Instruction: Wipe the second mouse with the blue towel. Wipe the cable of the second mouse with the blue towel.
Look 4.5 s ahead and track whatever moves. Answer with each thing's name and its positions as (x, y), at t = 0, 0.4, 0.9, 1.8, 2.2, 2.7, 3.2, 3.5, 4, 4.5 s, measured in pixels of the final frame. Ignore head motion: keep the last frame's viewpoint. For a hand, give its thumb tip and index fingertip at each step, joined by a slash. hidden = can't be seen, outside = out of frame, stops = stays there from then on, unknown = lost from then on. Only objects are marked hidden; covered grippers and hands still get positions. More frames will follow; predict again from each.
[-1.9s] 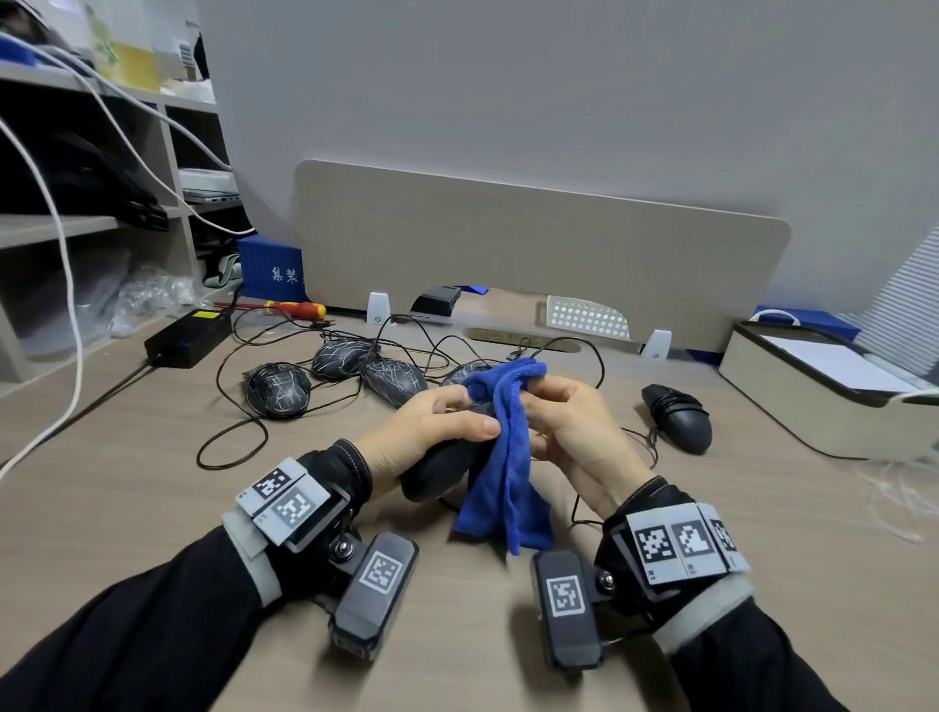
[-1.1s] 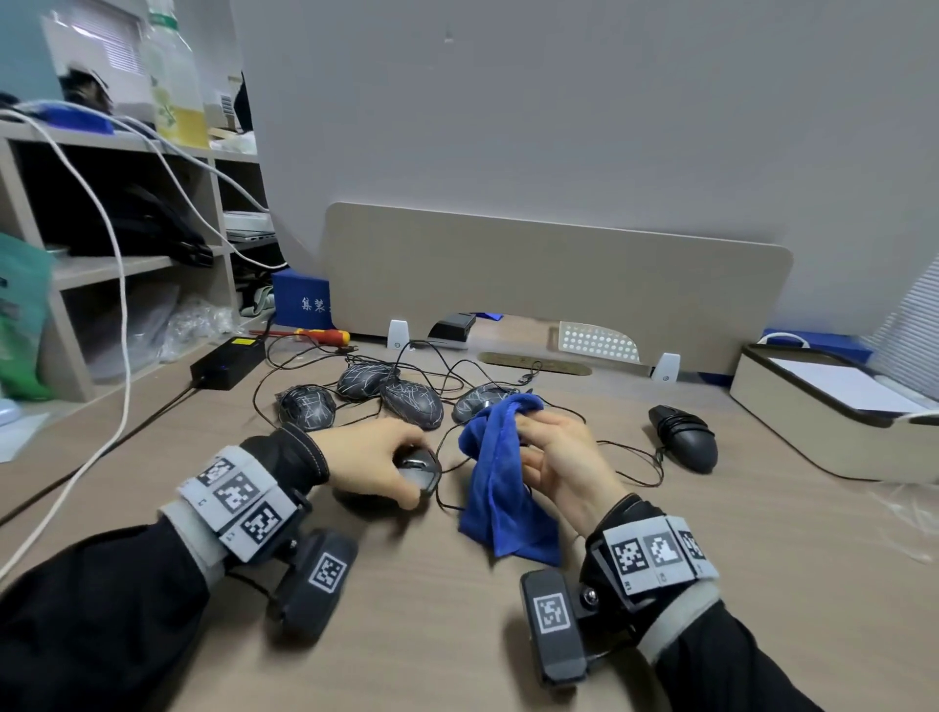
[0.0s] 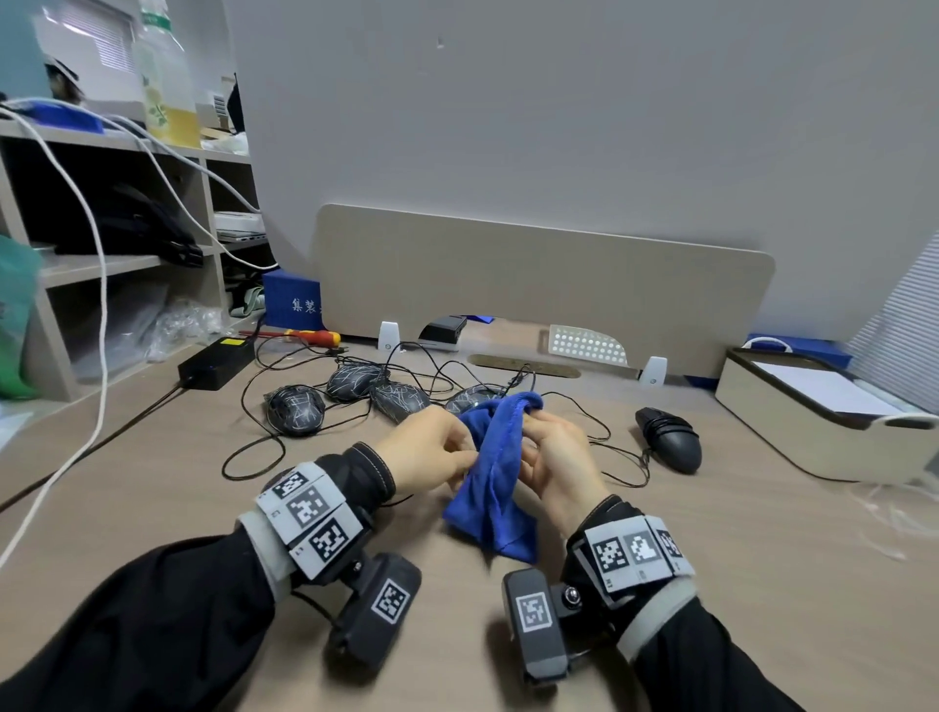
blue towel: (496, 474) (514, 460) (499, 463) (524, 448) (494, 459) (544, 446) (535, 448) (542, 442) (506, 447) (507, 453)
left hand: (470, 453)/(467, 476) (410, 462)/(402, 474) (493, 401)/(488, 420) (488, 416)/(487, 436) (480, 412)/(482, 423) (478, 403)/(469, 411) (493, 417)/(479, 435) (456, 398)/(457, 413) (485, 412)/(484, 421) (494, 415)/(491, 430)
right hand: (505, 423)/(492, 411) (532, 410)/(520, 402) (517, 409)/(498, 401) (537, 386)/(528, 394) (509, 409)/(490, 402) (562, 404)/(552, 394) (552, 407)/(542, 397) (558, 392)/(553, 385) (528, 402)/(505, 393) (524, 399)/(507, 398)

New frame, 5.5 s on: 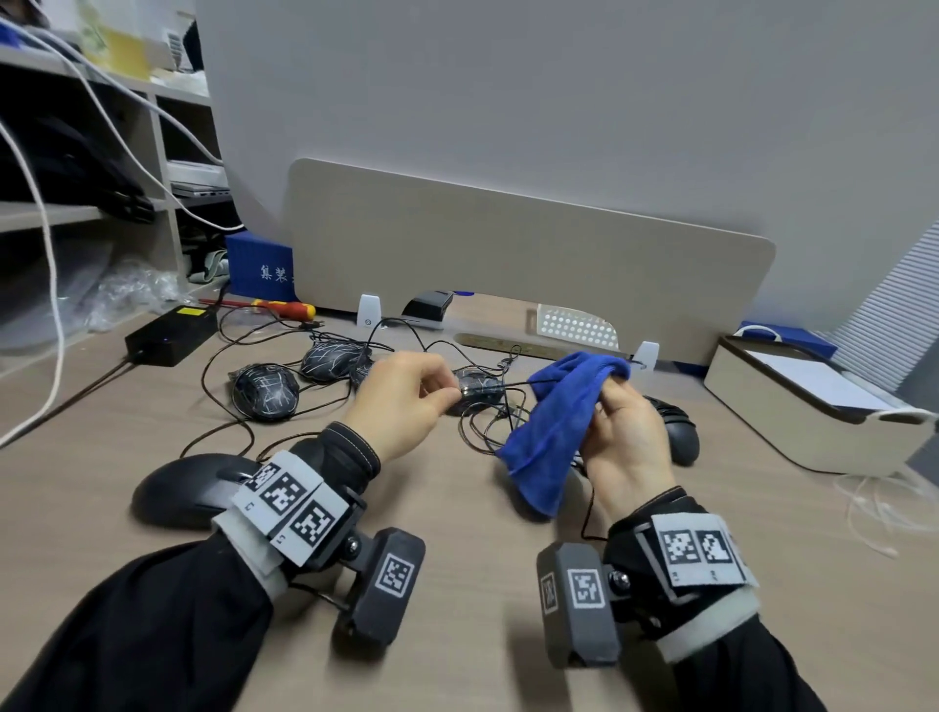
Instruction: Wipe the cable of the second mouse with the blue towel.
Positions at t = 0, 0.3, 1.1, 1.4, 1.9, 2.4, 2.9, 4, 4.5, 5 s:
blue towel: (558, 427) (520, 437) (545, 436) (518, 436) (500, 441) (539, 436) (504, 449) (501, 449) (568, 433) (527, 444)
left hand: (455, 392)/(457, 399) (441, 378)/(448, 373) (453, 379)/(451, 387) (446, 388)/(453, 381) (475, 399)/(471, 404) (439, 371)/(430, 384) (491, 399)/(480, 415) (472, 401)/(478, 412) (489, 415)/(480, 427) (495, 410)/(487, 427)
right hand: (577, 373)/(565, 366) (555, 381)/(538, 371) (578, 390)/(572, 377) (550, 387)/(534, 374) (524, 395)/(503, 386) (565, 380)/(553, 371) (529, 395)/(512, 385) (521, 384)/(493, 382) (610, 368)/(600, 366) (556, 384)/(540, 380)

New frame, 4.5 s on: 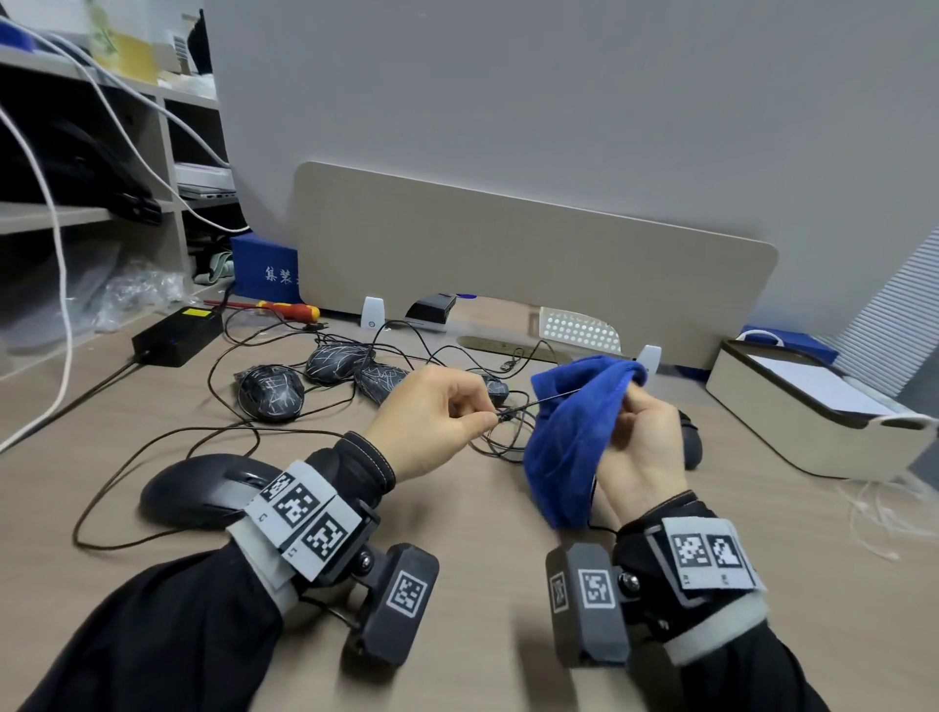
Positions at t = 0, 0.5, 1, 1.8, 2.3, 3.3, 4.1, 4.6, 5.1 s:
blue towel: (572, 436) (531, 446) (550, 440) (555, 436) (523, 450) (517, 448) (571, 441) (509, 448) (557, 446)
left hand: (494, 418)/(486, 429) (500, 412)/(492, 430) (486, 418)/(483, 420) (406, 357)/(404, 373) (462, 453)/(474, 428) (484, 395)/(478, 409) (451, 393)/(447, 417) (489, 394)/(493, 403) (505, 428)/(488, 445)
right hand: (614, 372)/(604, 369) (561, 387)/(545, 383) (577, 386)/(567, 381) (584, 384)/(579, 377) (552, 382)/(537, 379) (548, 392)/(526, 378) (595, 373)/(578, 373) (538, 393)/(518, 387) (582, 384)/(569, 388)

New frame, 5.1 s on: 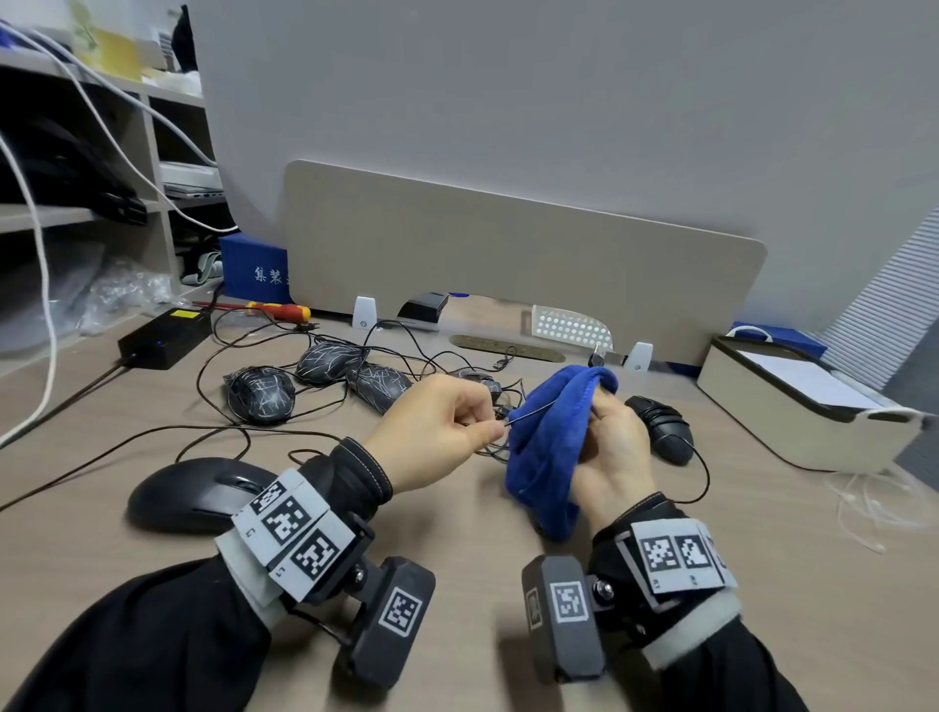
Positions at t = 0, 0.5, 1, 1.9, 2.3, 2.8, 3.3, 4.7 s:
blue towel: (550, 445) (518, 451) (503, 453) (527, 478) (513, 463) (521, 474) (526, 441) (546, 500)
left hand: (498, 428)/(482, 445) (499, 429)/(489, 414) (484, 384)/(486, 398) (509, 420)/(509, 448) (494, 410)/(495, 435) (498, 414)/(497, 441) (485, 397)/(487, 411) (456, 373)/(468, 399)
right hand: (575, 383)/(562, 386) (540, 383)/(523, 384) (523, 393)/(495, 389) (528, 369)/(512, 411) (522, 384)/(496, 383) (534, 371)/(494, 396) (521, 383)/(486, 394) (521, 389)/(516, 363)

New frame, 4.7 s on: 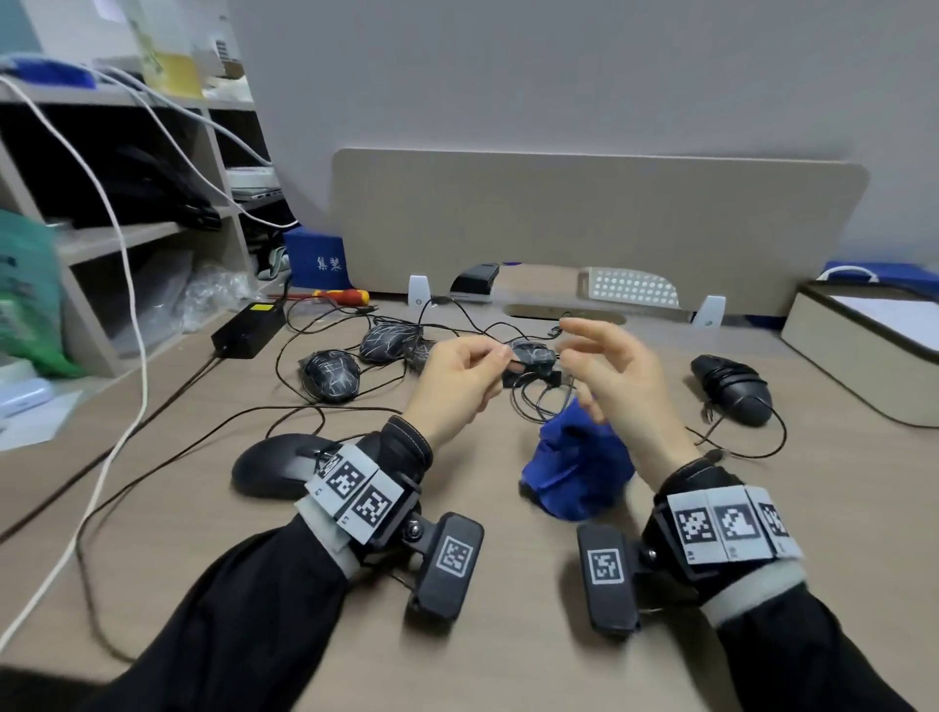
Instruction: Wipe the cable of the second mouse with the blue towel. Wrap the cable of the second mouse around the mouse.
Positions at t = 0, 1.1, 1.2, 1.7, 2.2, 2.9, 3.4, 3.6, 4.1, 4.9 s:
plain black wired mouse: (285, 465) (315, 472) (316, 471) (413, 359) (466, 352) (476, 360) (470, 340) (488, 348) (517, 426) (478, 362)
left hand: (501, 345)/(514, 370) (280, 486)/(326, 444) (292, 501)/(326, 444) (414, 333)/(440, 356) (454, 329)/(484, 347) (489, 380)/(473, 353) (469, 348)/(458, 322) (483, 351)/(475, 326) (515, 425)/(531, 389) (469, 357)/(450, 349)
right hand: (568, 357)/(562, 331) (378, 495)/(384, 466) (399, 471)/(407, 478) (558, 337)/(520, 269) (509, 340)/(486, 341) (475, 387)/(480, 419) (516, 396)/(518, 427) (508, 404)/(514, 432) (525, 386)/(553, 410) (504, 384)/(493, 405)

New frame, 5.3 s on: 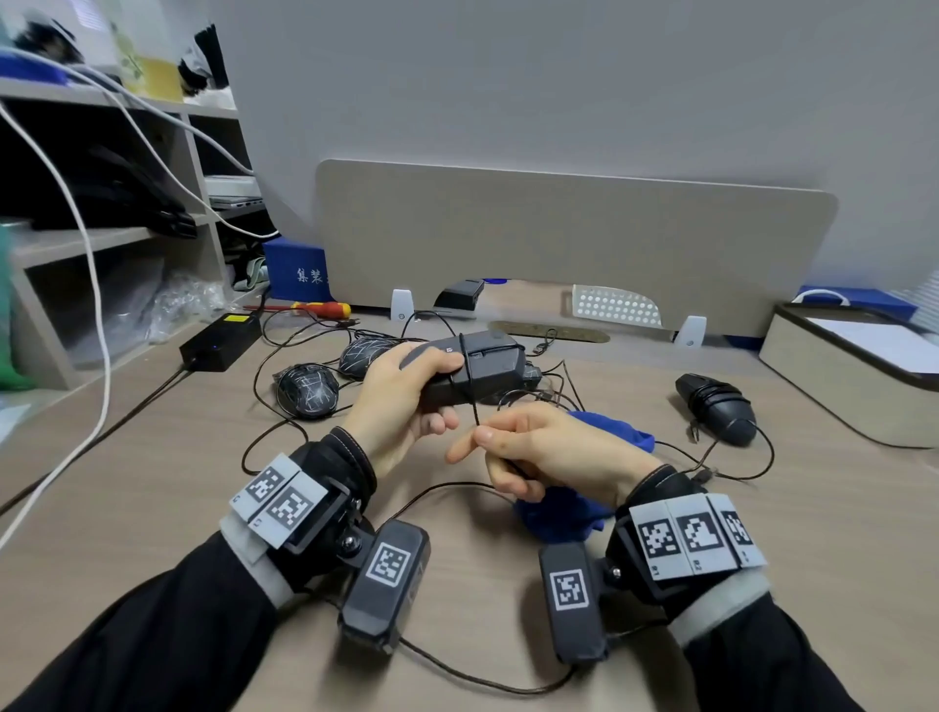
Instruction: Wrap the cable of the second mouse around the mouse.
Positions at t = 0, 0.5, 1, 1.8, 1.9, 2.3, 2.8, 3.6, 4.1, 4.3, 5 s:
plain black wired mouse: (469, 368) (507, 436) (470, 409) (461, 351) (475, 359) (496, 420) (467, 397) (492, 387) (503, 428) (496, 434) (442, 365)
left hand: (460, 358)/(451, 367) (502, 433)/(509, 402) (471, 395)/(467, 384) (444, 349)/(450, 355) (453, 351)/(458, 354) (480, 410)/(502, 385) (463, 387)/(463, 379) (472, 380)/(476, 386) (486, 416)/(505, 395) (481, 423)/(501, 402) (432, 354)/(426, 359)
right hand: (477, 428)/(458, 460) (511, 403)/(528, 431) (495, 391)/(503, 418) (484, 418)/(473, 447) (493, 414)/(488, 445) (527, 404)/(537, 422) (507, 386)/(495, 399) (495, 425)/(495, 444) (511, 414)/(512, 425) (510, 389)/(515, 413) (480, 405)/(471, 427)

